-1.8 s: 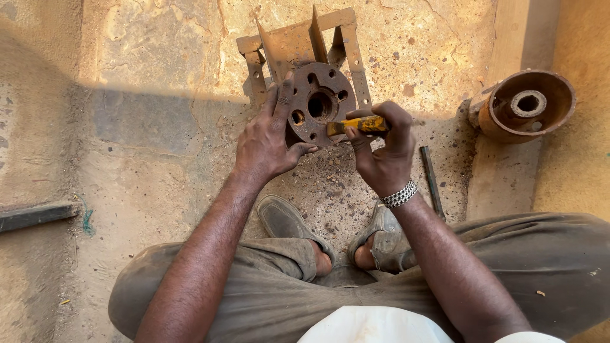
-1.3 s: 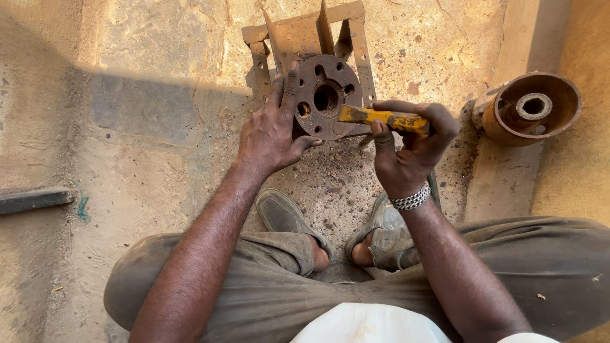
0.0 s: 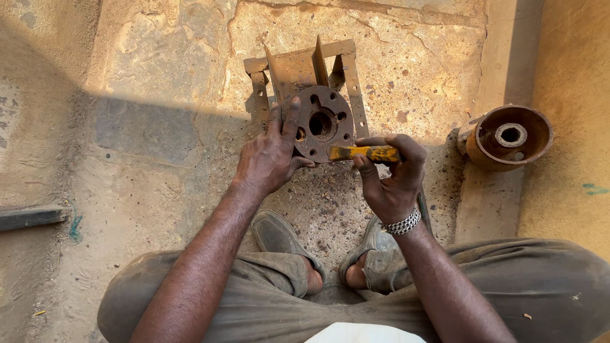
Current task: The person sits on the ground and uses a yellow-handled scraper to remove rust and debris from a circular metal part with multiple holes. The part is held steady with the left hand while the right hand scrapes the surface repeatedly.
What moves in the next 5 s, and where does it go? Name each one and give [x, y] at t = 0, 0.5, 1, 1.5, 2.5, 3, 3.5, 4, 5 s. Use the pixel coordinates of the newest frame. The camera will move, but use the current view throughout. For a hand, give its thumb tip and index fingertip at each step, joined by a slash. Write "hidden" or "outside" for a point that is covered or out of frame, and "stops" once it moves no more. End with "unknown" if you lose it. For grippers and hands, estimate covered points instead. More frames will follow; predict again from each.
yellow-handled scraper: [364, 153] [359, 154] [354, 155] [350, 157] [379, 132] [362, 141] [362, 146] [380, 138] [373, 143]
right hand: [354, 157]/[384, 142] [354, 153]/[376, 140] [353, 150]/[377, 138] [345, 157]/[370, 143] [368, 131]/[399, 119] [352, 140]/[383, 125] [356, 141]/[385, 132] [367, 140]/[403, 133] [363, 136]/[403, 121]

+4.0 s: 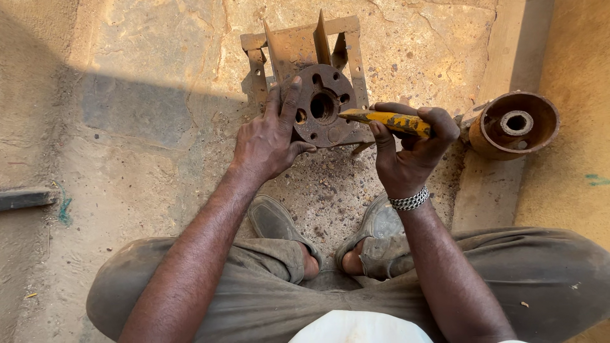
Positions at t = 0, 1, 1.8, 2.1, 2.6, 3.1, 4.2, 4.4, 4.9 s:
yellow-handled scraper: [385, 121] [376, 126] [379, 135] [382, 130] [385, 133] [384, 138] [375, 126] [387, 121] [400, 113]
right hand: [371, 123]/[411, 116] [365, 119]/[409, 103] [371, 129]/[416, 122] [373, 131]/[415, 112] [369, 136]/[421, 123] [366, 142]/[415, 132] [365, 124]/[410, 102] [372, 121]/[422, 102] [383, 116]/[415, 104]

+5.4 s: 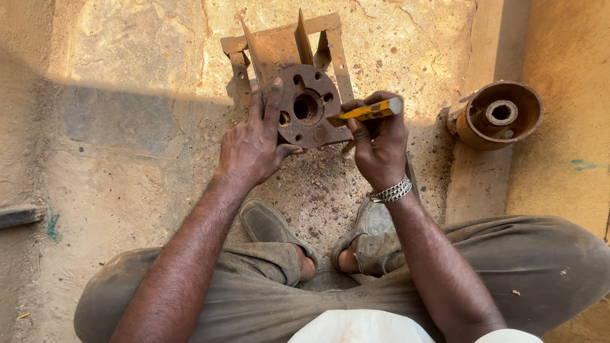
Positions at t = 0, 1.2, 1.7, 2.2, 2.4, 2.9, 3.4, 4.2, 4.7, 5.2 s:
yellow-handled scraper: [365, 112] [383, 108] [373, 109] [373, 100] [365, 101] [371, 103] [381, 105] [381, 104] [387, 104] [383, 102]
right hand: [352, 116]/[364, 100] [367, 111]/[384, 98] [354, 106]/[371, 98] [357, 101]/[367, 93] [352, 103]/[362, 91] [356, 97]/[366, 92] [363, 97]/[376, 89] [362, 100]/[372, 93] [364, 99]/[375, 93] [357, 99]/[367, 98]

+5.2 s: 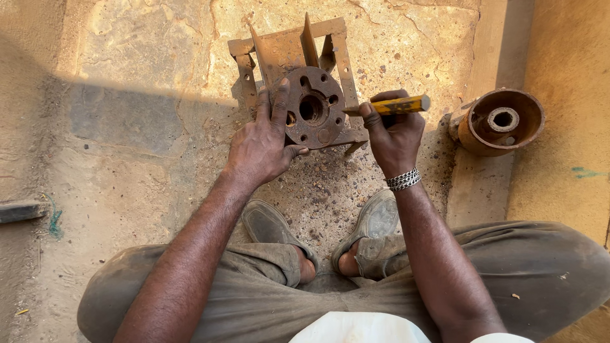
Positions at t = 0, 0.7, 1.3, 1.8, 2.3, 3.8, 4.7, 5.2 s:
yellow-handled scraper: [386, 107] [373, 119] [370, 121] [374, 131] [388, 126] [380, 104] [397, 99] [392, 95]
left hand: [305, 152]/[280, 84] [306, 154]/[281, 85] [304, 153]/[282, 85] [305, 150]/[280, 84] [307, 153]/[280, 82] [301, 150]/[277, 82] [282, 143]/[267, 100] [297, 145]/[274, 78]
right hand: [361, 104]/[370, 103] [351, 112]/[358, 112] [348, 118]/[355, 115] [351, 122]/[356, 119] [358, 118]/[363, 113] [354, 107]/[359, 104] [363, 98]/[369, 90] [359, 97]/[366, 89]

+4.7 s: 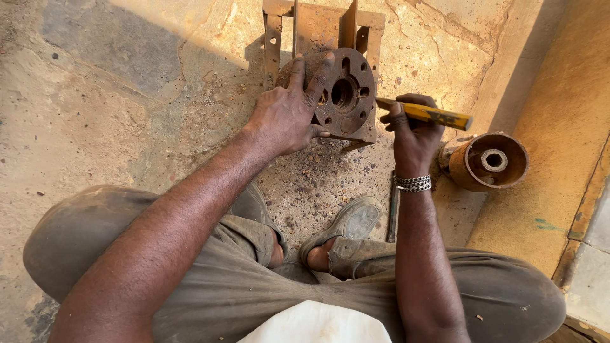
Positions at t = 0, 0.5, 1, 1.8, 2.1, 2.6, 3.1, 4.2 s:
yellow-handled scraper: [423, 112] [419, 107] [429, 109] outside [444, 183] [367, 187] [496, 186] [436, 34]
left hand: [300, 124]/[299, 77] [316, 130]/[324, 55] [306, 137]/[288, 67] [255, 147]/[253, 116] [231, 167]/[229, 160] [212, 152]/[215, 152] [124, 59]/[154, 49] [385, 89]/[351, 21]
right hand: [393, 102]/[399, 97] [389, 100]/[397, 95] [419, 100]/[407, 103] outside [519, 196]/[509, 191] [481, 188]/[467, 189] [535, 174]/[510, 173] [416, 34]/[435, 13]

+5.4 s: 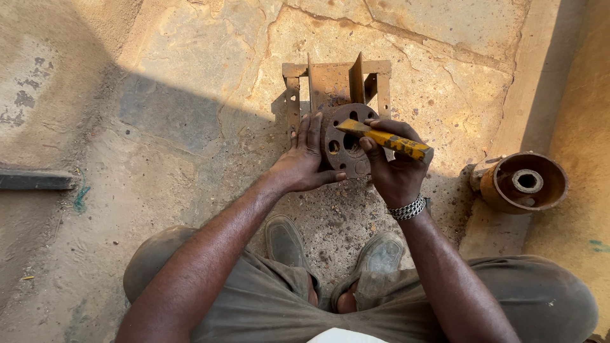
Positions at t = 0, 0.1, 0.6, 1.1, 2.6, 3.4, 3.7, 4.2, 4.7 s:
yellow-handled scraper: [384, 140] [377, 144] [378, 145] [384, 143] [373, 150] [371, 157] [375, 156] [366, 157] [364, 157]
right hand: [360, 139]/[371, 126] [352, 144]/[362, 132] [351, 142]/[363, 132] [356, 141]/[368, 132] [355, 148]/[363, 138] [350, 155]/[359, 143] [353, 155]/[360, 144] [347, 157]/[356, 145] [348, 154]/[355, 142]

